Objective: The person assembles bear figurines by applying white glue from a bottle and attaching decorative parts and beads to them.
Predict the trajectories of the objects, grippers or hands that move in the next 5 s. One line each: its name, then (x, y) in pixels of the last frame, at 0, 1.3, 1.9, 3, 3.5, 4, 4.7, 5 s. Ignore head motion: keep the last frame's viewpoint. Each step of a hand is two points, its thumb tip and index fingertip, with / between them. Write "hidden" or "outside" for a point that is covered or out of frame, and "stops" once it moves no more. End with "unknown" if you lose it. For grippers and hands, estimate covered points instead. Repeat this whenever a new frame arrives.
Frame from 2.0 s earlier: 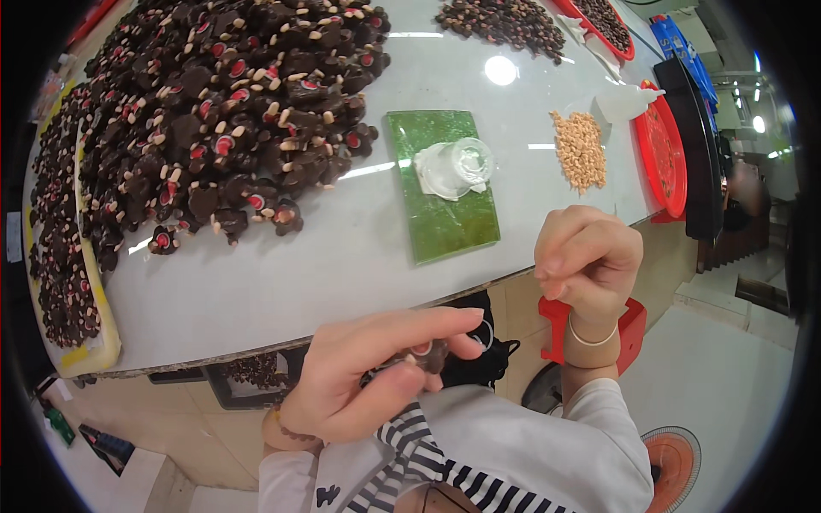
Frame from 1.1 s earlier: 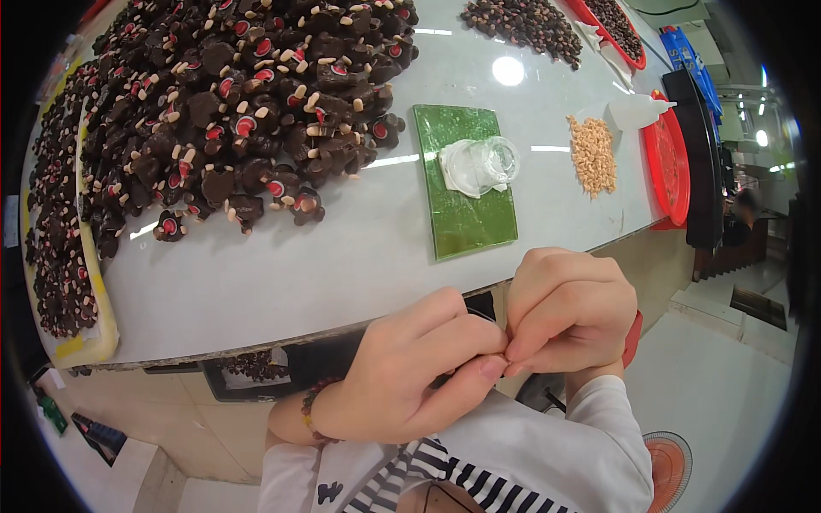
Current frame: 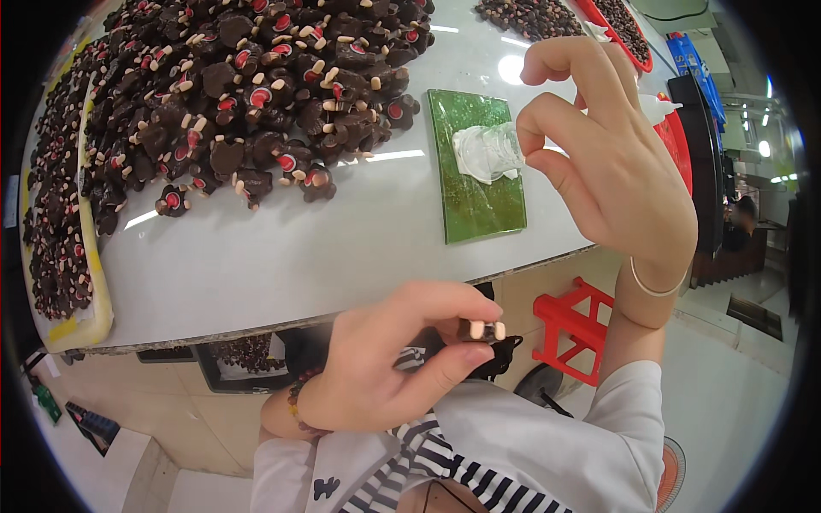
brown bear figurine: (475, 331) (454, 351) (418, 335) (425, 288) (423, 324) (462, 325) (471, 334) (427, 349)
small dark brown figurine part: hidden hidden hidden (511, 285) (528, 145) (490, 365) hidden hidden
left hand: (474, 348)/(470, 309) (430, 367)/(439, 322) (410, 365)/(413, 322) (464, 321)/(470, 292) (431, 339)/(427, 285) (483, 399)/(473, 288) (482, 349)/(488, 314) (427, 347)/(415, 307)
right hand: (547, 150)/(547, 143) (601, 233)/(610, 231) (575, 74)/(578, 70) (534, 268)/(536, 260) (552, 160)/(556, 157) (519, 331)/(513, 337) (505, 340)/(508, 333) (500, 323)/(507, 320)

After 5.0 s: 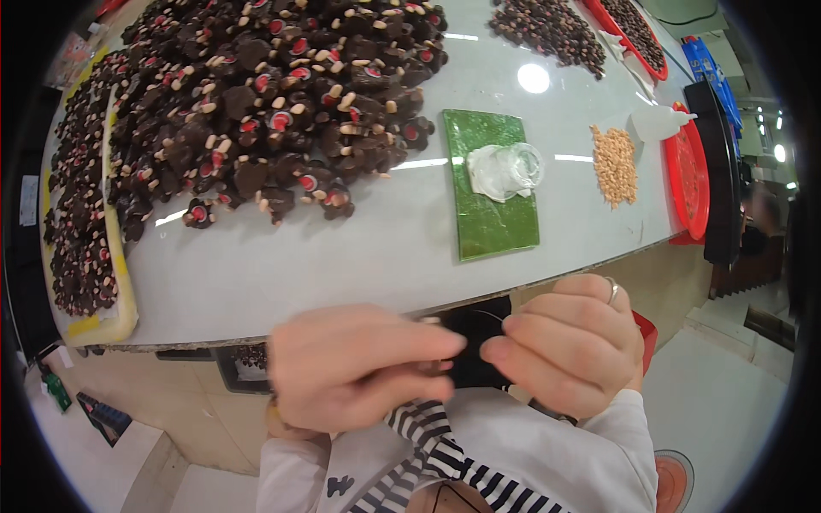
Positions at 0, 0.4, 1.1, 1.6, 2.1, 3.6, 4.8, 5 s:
brown bear figurine: (276, 201) (276, 201) (255, 352) hidden hidden hidden hidden hidden
left hand: (434, 363)/(424, 327) (158, 252)/(107, 233) (255, 407)/(274, 305) (294, 427)/(286, 375) (340, 411)/(339, 371) (503, 342)/(502, 342) (474, 359)/(486, 349) (479, 353)/(488, 352)
right hand: (506, 342)/(513, 341) (520, 292)/(529, 285) (645, 214)/(650, 206) (636, 215)/(640, 210) (654, 222)/(656, 214) (517, 330)/(524, 326) (518, 348)/(532, 340) (516, 348)/(527, 349)

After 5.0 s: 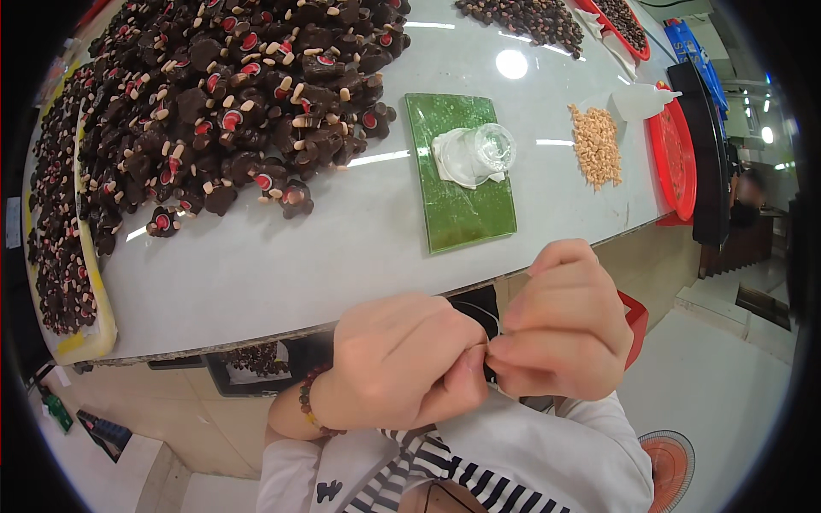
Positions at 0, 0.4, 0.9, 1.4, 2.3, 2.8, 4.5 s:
brown bear figurine: hidden hidden hidden (442, 339) (431, 357) (470, 357) (474, 347)
small beige bead: hidden hidden hidden (519, 149) (522, 166) (532, 320) (502, 341)
left hand: (456, 346)/(465, 345) (461, 359)/(459, 365) (467, 358)/(457, 357) (485, 366)/(484, 342) (447, 377)/(447, 312) (483, 390)/(468, 325) (484, 377)/(472, 313)
right hand: (496, 340)/(506, 341) (500, 348)/(501, 361) (482, 349)/(490, 342) (548, 157)/(552, 136) (526, 189)/(551, 170) (545, 312)/(529, 322) (516, 347)/(519, 333)

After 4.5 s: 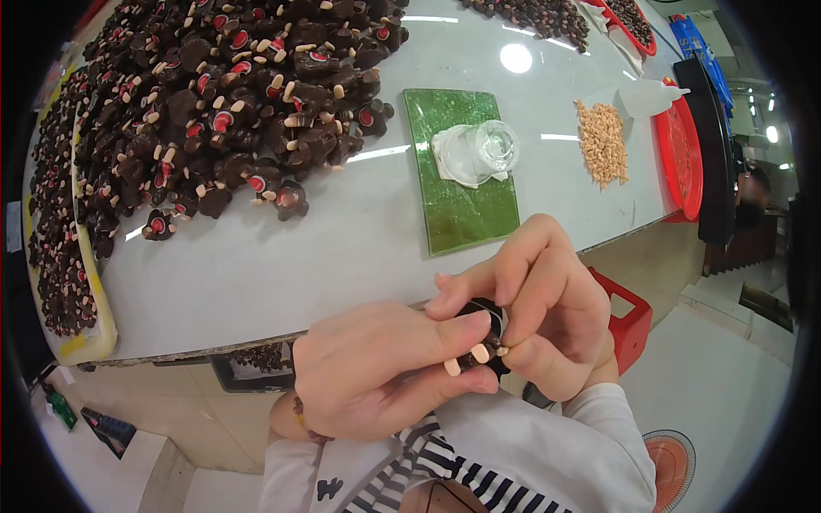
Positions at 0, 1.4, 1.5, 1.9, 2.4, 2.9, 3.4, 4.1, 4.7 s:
brown bear figurine: (475, 355) (384, 344) (383, 347) (385, 356) (412, 352) (437, 347) (427, 349) (459, 354) (453, 361)
small dark brown figurine part: hidden hidden hidden hidden hidden hidden (514, 155) (472, 368) hidden
left hand: (485, 384)/(473, 320) (402, 364)/(432, 343) (405, 367)/(435, 349) (407, 376)/(437, 359) (468, 346)/(469, 348) (462, 360)/(471, 355) (425, 376)/(431, 319) (477, 404)/(478, 312) (466, 385)/(447, 342)
right hand: (518, 358)/(521, 341) (613, 55)/(608, 32) (603, 47)/(599, 26) (585, 53)/(585, 45) (496, 344)/(488, 334) (539, 263)/(549, 250) (540, 168)/(547, 161) (504, 347)/(499, 355) (506, 347)/(501, 350)

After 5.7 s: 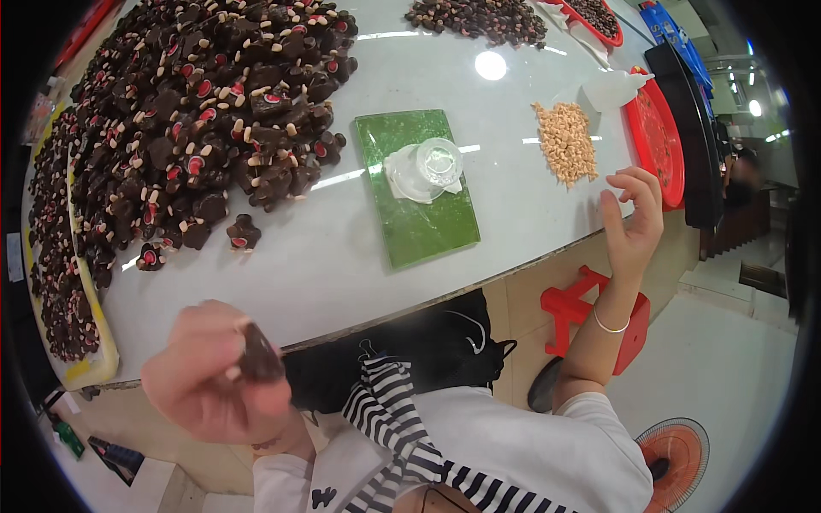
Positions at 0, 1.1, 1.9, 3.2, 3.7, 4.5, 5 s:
brown bear figurine: (258, 355) hidden hidden (400, 366) (381, 363) (412, 318) (421, 337)
small beige bead: hidden hidden hidden (485, 162) (443, 178) (481, 340) (450, 343)
left hand: (315, 366)/(238, 323) (423, 391)/(435, 368) (480, 382)/(478, 371) (423, 401)/(429, 340) (386, 388)/(391, 343) (369, 357)/(423, 328) (362, 336)/(405, 340)
right hand: (615, 192)/(622, 180) (577, 192)/(582, 186) (466, 395)/(486, 374) (508, 180)/(521, 152) (475, 176)/(473, 154) (480, 343)/(492, 330) (451, 348)/(464, 337)

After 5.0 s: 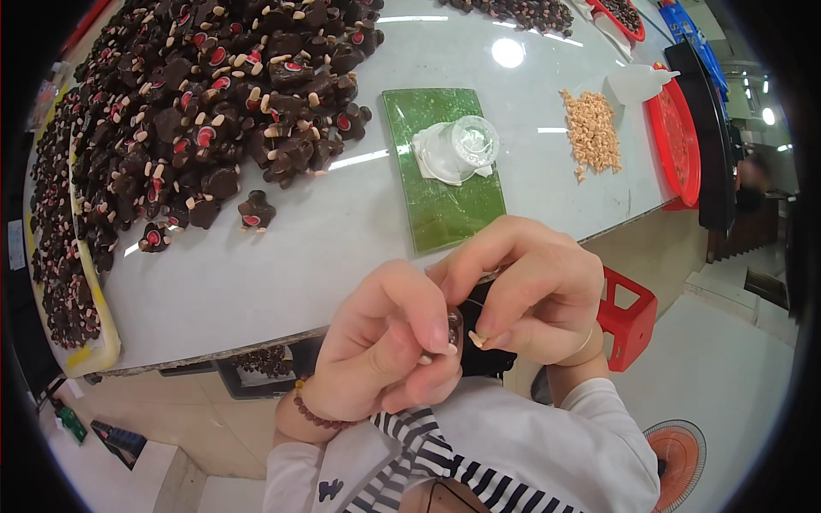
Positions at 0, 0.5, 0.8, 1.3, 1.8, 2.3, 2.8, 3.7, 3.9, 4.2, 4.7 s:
white plastic glue bottle: (638, 83) (638, 83) (638, 83) (638, 83) (593, 90) (580, 98) (567, 104) (637, 78) (642, 87) (632, 81) (632, 81)
brown bear figurine: (450, 333) (464, 342) (473, 342) (417, 371) (372, 353) (348, 320) (352, 322) (358, 327) (368, 332) (369, 328) (368, 336)
left hand: (387, 332)/(432, 336) (398, 335)/(442, 348) (414, 338)/(457, 351) (370, 366)/(430, 355) (316, 345)/(373, 349) (275, 302)/(328, 313) unknown
right hand: (479, 345)/(492, 333) (470, 331)/(481, 321) (479, 337)/(498, 320) (712, 148)/(723, 132) (594, 103)/(596, 64) (591, 110)/(554, 64) (582, 103)/(547, 62) (626, 93)/(637, 68) (637, 89)/(645, 85) (649, 53)/(664, 33) outside

